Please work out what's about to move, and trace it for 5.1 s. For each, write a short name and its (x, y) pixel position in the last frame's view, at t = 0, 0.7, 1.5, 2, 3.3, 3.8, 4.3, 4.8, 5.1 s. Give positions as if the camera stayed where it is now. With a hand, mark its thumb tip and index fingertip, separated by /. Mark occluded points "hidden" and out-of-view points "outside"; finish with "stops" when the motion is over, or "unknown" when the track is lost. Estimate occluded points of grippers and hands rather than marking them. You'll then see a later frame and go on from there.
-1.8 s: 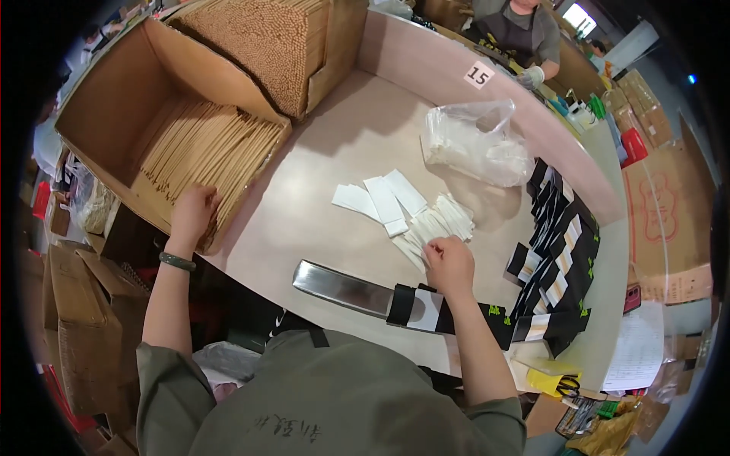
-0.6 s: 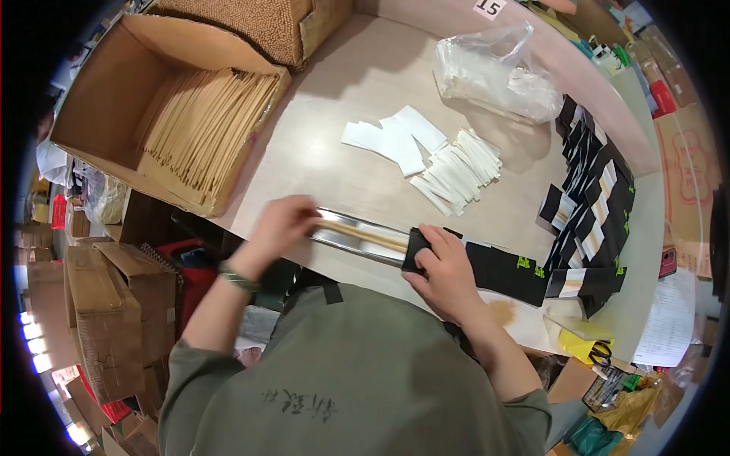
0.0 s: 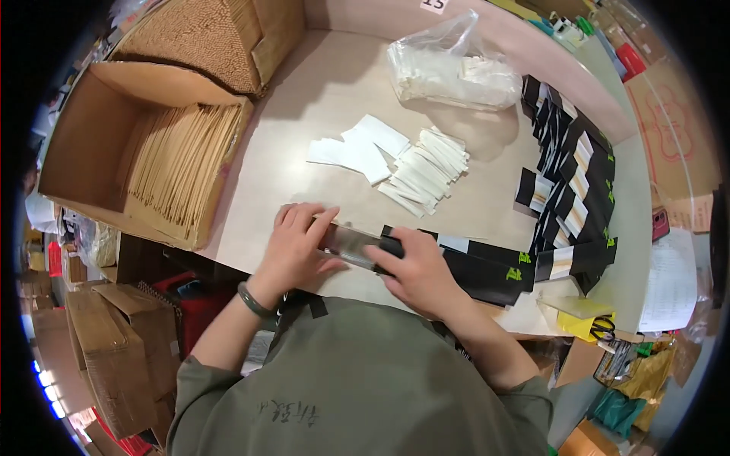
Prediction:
metal scoop guide: (349, 243) (387, 247) (433, 295) (350, 260) (316, 247) stops
black chopstick sleeve: (462, 271) (576, 262) stops
black chopstick sleeve: hidden (491, 268) (487, 264) (483, 263) (468, 261) (468, 261) (468, 261) (463, 263) (455, 267)
pair of wooden chopsticks: hidden hidden hidden hidden (158, 156) (283, 176) (285, 173) (360, 252) (371, 239)
folded white napkin: hidden hidden hidden hidden (369, 151) (371, 151) (338, 252) (373, 255) hidden
left hand: (343, 261)/(342, 220) (368, 282)/(370, 255) (397, 313)/(412, 283) (341, 278)/(348, 241) (201, 207)/(202, 206) (257, 228)/(259, 222) (253, 230)/(256, 226) (327, 250)/(321, 246) (361, 252)/(358, 233)
right hand: (386, 276)/(376, 255) (413, 262)/(431, 254) (423, 271)/(433, 258) (408, 255)/(420, 260) (379, 246)/(380, 241) (390, 168)/(395, 168) (367, 256)/(370, 254) (387, 281)/(399, 268) (387, 275)/(391, 255)

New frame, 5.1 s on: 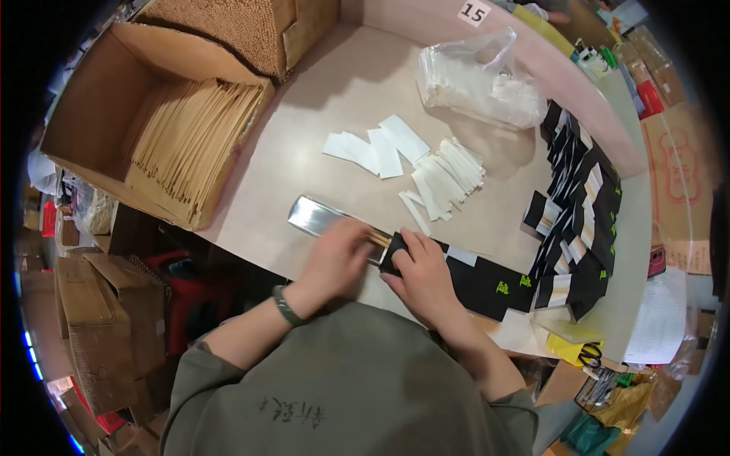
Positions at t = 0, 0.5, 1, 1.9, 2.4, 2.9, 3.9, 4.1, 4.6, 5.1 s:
metal scoop guide: (340, 226) (363, 217) (425, 260) (350, 246) (350, 246) (350, 246) (350, 246) (350, 246) (350, 246) (350, 224)
black chopstick sleeve: (460, 278) (580, 248) (574, 272) hidden hidden hidden hidden hidden hidden hidden
black chopstick sleeve: hidden (480, 277) (488, 278) (468, 274) (460, 280) (460, 280) (460, 280) (460, 280) (463, 280) (465, 288)
pair of wooden chopsticks: hidden hidden hidden hidden hidden (213, 134) (300, 158) (313, 174) (359, 245) hidden
folded white napkin: hidden hidden hidden hidden (374, 161) (374, 161) (389, 154) (357, 244) (379, 254) hidden
paper-wrapped toothpick: hidden hidden hidden hidden hidden hidden (396, 203) (358, 252) hidden hidden
left hand: (369, 253)/(369, 233) (337, 253)/(324, 234) (389, 290)/(389, 271) (423, 302)/(451, 256) (217, 168)/(210, 149) (201, 175)/(201, 175) (265, 211)/(270, 203) (270, 220)/(275, 207) (314, 236)/(315, 230) (376, 270)/(390, 231)
right hand: (391, 279)/(399, 259) (521, 236)/(533, 245) (414, 281)/(428, 262) (488, 230)/(499, 223) (450, 203)/(455, 204) (438, 211)/(433, 200) (401, 178)/(410, 180) (375, 254)/(383, 251) (390, 285)/(408, 276) (397, 281)/(407, 265)

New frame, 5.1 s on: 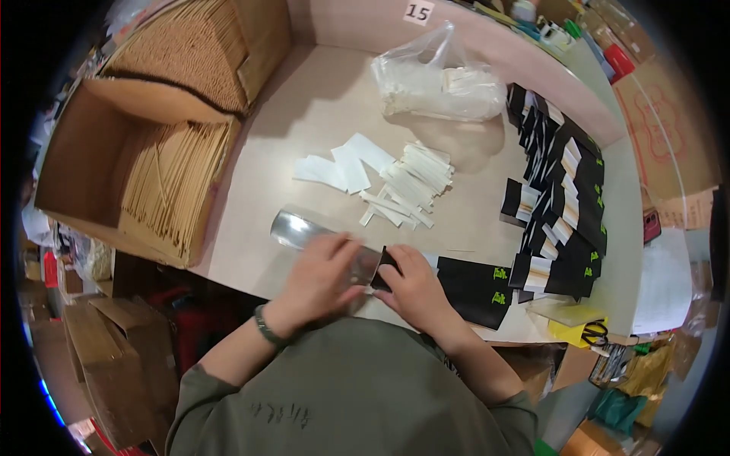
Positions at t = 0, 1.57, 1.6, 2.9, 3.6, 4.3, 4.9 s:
metal scoop guide: (325, 241) (291, 260) (291, 260) (291, 260) (291, 260) (291, 260) (324, 259)
black chopstick sleeve: hidden (422, 263) (422, 263) (435, 269) (434, 272) (428, 272) (438, 272)
pair of wooden chopsticks: hidden (150, 170) (154, 172) (297, 261) (313, 263) (331, 247) hidden
folded white napkin: (350, 169) (350, 169) (350, 169) (350, 169) (340, 261) (346, 253) hidden
left hand: (356, 281)/(362, 242) (174, 202)/(167, 203) (169, 205)/(165, 206) (249, 269)/(247, 269) (296, 262)/(297, 259) (331, 252)/(319, 220) (317, 274)/(315, 232)
right hand: (379, 289)/(385, 272) (392, 206)/(398, 205) (386, 200)/(391, 199) (362, 291)/(374, 277) (358, 287)/(375, 274) (363, 278)/(372, 266) (371, 285)/(357, 266)

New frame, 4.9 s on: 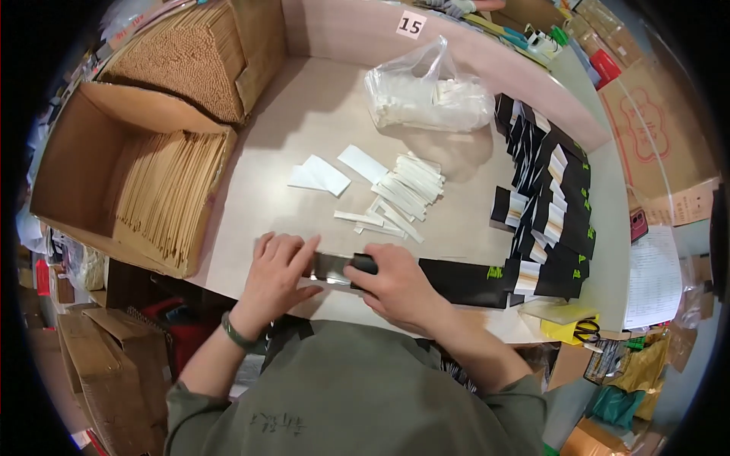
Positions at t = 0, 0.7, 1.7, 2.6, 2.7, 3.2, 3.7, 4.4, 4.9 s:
metal scoop guide: (327, 268) (343, 263) (316, 272) (316, 272) (316, 272) (316, 272) (358, 267) (345, 281) (325, 271)
black chopstick sleeve: (436, 279) (552, 261) hidden hidden hidden hidden hidden hidden hidden
black chopstick sleeve: hidden (460, 284) (454, 270) (446, 275) (444, 277) (439, 284) (554, 266) (554, 266) hidden
black chopstick sleeve: hidden hidden hidden hidden hidden hidden (446, 279) (449, 283) (427, 283)
folded white napkin: (327, 174) (327, 174) (336, 166) (333, 274) (334, 275) hidden hidden hidden hidden
left hand: (316, 283)/(315, 242) (335, 298)/(330, 266) (183, 227)/(182, 226) (255, 276)/(259, 271) (282, 277)/(285, 271) (365, 289)/(362, 255) (349, 310)/(343, 286) (334, 301)/(343, 260) (177, 219)/(170, 209)
right hand: (370, 293)/(357, 275) (393, 280)/(411, 282) (350, 187)/(356, 186) (377, 296)/(385, 283) (376, 299)/(387, 286) (375, 292)/(373, 271) (444, 284)/(452, 263) (379, 276)/(388, 280) (389, 210)/(399, 209)

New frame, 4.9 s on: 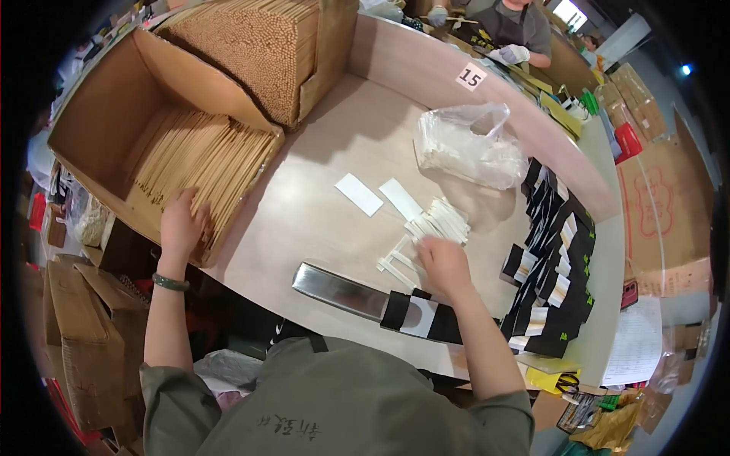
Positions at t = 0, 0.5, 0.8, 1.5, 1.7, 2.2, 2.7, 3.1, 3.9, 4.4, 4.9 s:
metal scoop guide: (347, 294) (347, 294) (347, 294) (347, 294) (347, 294) (336, 277) (426, 328) (359, 293) (351, 279) (353, 308) (361, 302)
black chopstick sleeve: (441, 321) (441, 321) (441, 321) (451, 324) (449, 326) (455, 327) (508, 332) (539, 333) stops
black chopstick sleeve: hidden hidden hidden hidden hidden hidden (465, 327) (460, 322) (451, 324) (445, 319) (444, 323)
folded white napkin: (400, 198) (357, 274) (354, 280) (354, 296) (369, 303) hidden hidden hidden hidden hidden hidden
left hand: (206, 206)/(201, 193) (206, 207)/(202, 206) (201, 205)/(200, 203) (278, 282)/(279, 278) (310, 286)/(311, 281) (370, 313)/(371, 277) (392, 349)/(396, 331) (345, 313)/(349, 280) (340, 306)/(340, 267) (339, 331)/(359, 290) (354, 283)/(360, 262)
right hand: (414, 248)/(423, 249) (377, 288)/(379, 280) (360, 298)/(374, 292) (384, 324)/(398, 314) (382, 329)/(397, 319) (380, 320)/(376, 297) (412, 322)/(415, 307) (402, 304)/(410, 306) (388, 306)/(406, 318) (388, 309)/(394, 310) (457, 297)/(461, 296)

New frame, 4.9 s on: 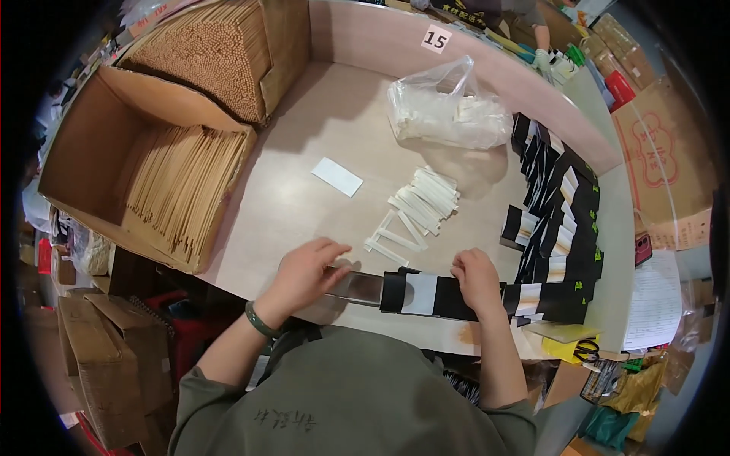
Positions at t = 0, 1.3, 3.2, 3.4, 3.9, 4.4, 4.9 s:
metal scoop guide: (354, 286) (337, 284) (311, 251) (427, 329) (355, 293) (371, 280) (371, 280)
black chopstick sleeve: (447, 298) (447, 298) (570, 255) hidden hidden hidden hidden
black chopstick sleeve: hidden hidden (456, 299) (471, 298) (464, 306) (457, 287) (457, 287)
folded white napkin: (338, 177) (326, 236) hidden hidden hidden hidden hidden
open brown cardboard box: hidden hidden hidden hidden hidden (516, 352) (494, 348)
left hand: (341, 268)/(345, 246) (195, 223)/(193, 217) (310, 298)/(304, 280) (382, 344)/(399, 316) (332, 317)/(342, 277) (303, 251)/(308, 218) (422, 344)/(450, 344)
right hand: (455, 268)/(459, 267) (357, 247)/(363, 243) (483, 240)/(488, 230) (413, 313)/(421, 291) (392, 286)/(400, 288) (477, 347)/(482, 339) (450, 368)/(449, 366)

